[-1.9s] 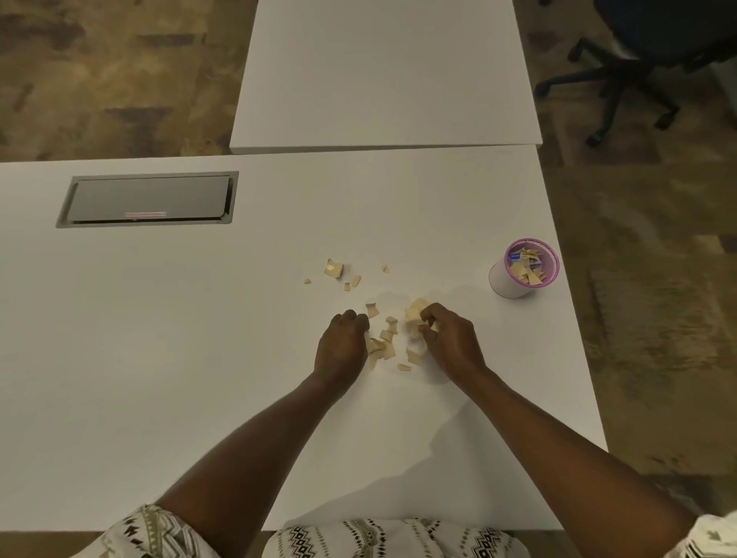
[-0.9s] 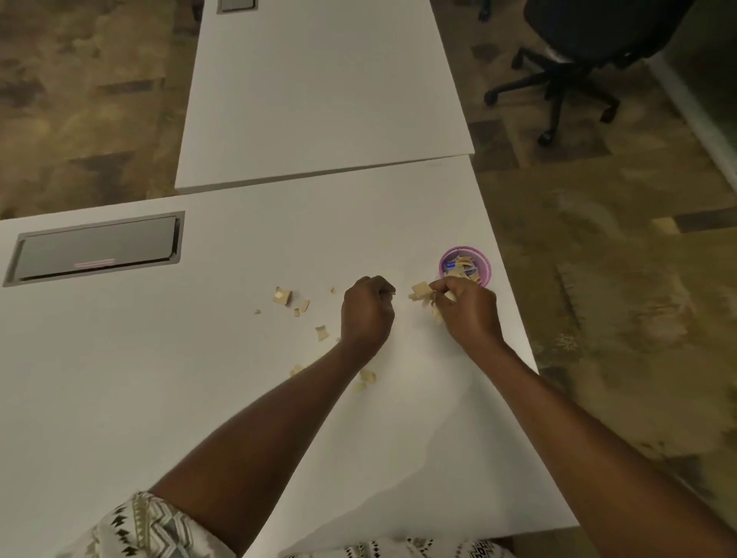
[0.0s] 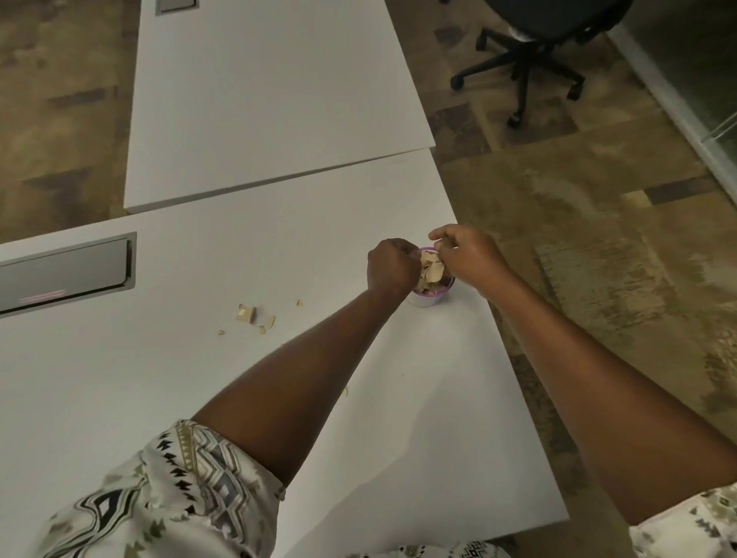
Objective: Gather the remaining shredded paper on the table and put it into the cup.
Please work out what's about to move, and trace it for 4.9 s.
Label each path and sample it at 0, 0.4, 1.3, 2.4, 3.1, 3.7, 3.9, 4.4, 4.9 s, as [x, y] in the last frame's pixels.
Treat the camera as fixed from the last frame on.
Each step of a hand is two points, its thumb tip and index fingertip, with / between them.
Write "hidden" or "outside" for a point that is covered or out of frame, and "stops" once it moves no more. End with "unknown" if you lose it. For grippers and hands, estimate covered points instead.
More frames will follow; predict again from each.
bunch of tan paper scraps: hidden hidden hidden [299, 375] [299, 375] [294, 371] [300, 385] [335, 368] [365, 338]
left hand: [410, 254]/[417, 254] [394, 255]/[410, 244] [346, 313]/[350, 297] [280, 431]/[273, 429] [249, 347]/[249, 303] [263, 395]/[267, 361] [265, 414]/[269, 401] [258, 402]/[269, 399] [296, 348]/[306, 339]
right hand: [446, 241]/[432, 235] [428, 285]/[423, 254] [396, 307]/[412, 276] [334, 416]/[333, 418] [287, 343]/[272, 313] [294, 390]/[281, 367] [299, 397]/[296, 389] [328, 376]/[320, 375] [351, 344]/[348, 338]

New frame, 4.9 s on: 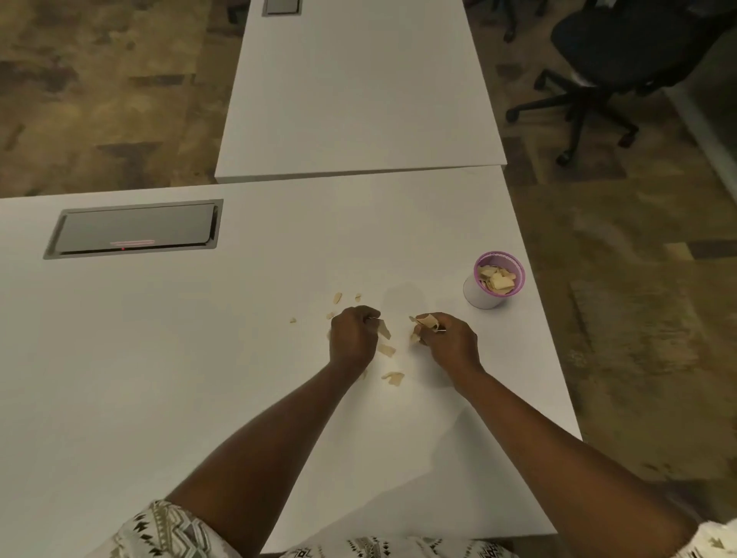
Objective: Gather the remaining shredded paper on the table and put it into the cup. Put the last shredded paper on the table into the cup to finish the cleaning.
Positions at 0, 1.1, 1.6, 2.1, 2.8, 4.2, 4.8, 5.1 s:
bunch of tan paper scraps: [427, 326] [498, 275] [497, 270] [496, 273] stops
left hand: [370, 321]/[378, 316] [491, 279]/[515, 259] [425, 311]/[436, 281] [363, 355]/[363, 330] [342, 403]/[342, 396] [347, 359]/[338, 327] [327, 364]/[330, 326] [329, 350]/[343, 323]
right hand: [421, 327]/[418, 321] [519, 271]/[515, 258] [467, 304]/[482, 271] [468, 292]/[480, 285] [406, 399]/[398, 401] [360, 358]/[357, 327] [366, 355]/[364, 321] [354, 353]/[352, 329]

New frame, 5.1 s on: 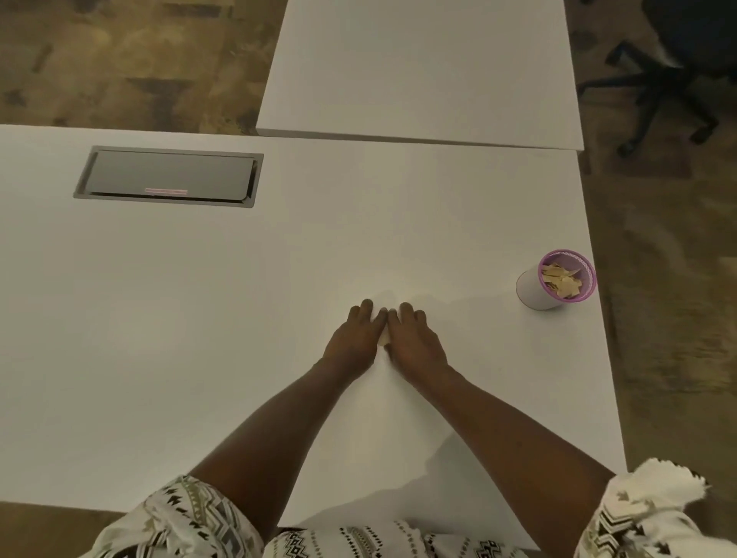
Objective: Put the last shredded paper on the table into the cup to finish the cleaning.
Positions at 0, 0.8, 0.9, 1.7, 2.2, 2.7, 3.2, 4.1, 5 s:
small bunch of tan paper scraps: [390, 332] [389, 345] [398, 344] [453, 357] [516, 320] [583, 271] [564, 279] stops
small tan paper scrap: hidden hidden hidden hidden hidden hidden hidden [409, 346] [422, 337]
left hand: [367, 334]/[383, 307] [368, 348]/[375, 344] [366, 347]/[375, 341] [398, 353]/[386, 339] [411, 332]/[411, 334] [569, 266]/[566, 259] [516, 270]/[521, 266] [354, 380]/[347, 337] [357, 381]/[348, 336]
right hand: [393, 340]/[393, 314] [408, 344]/[403, 351] [415, 344]/[410, 348] [451, 348]/[449, 348] [515, 312]/[514, 309] [598, 271]/[591, 265] [589, 276]/[578, 269] [417, 364]/[411, 344] [429, 335]/[428, 338]

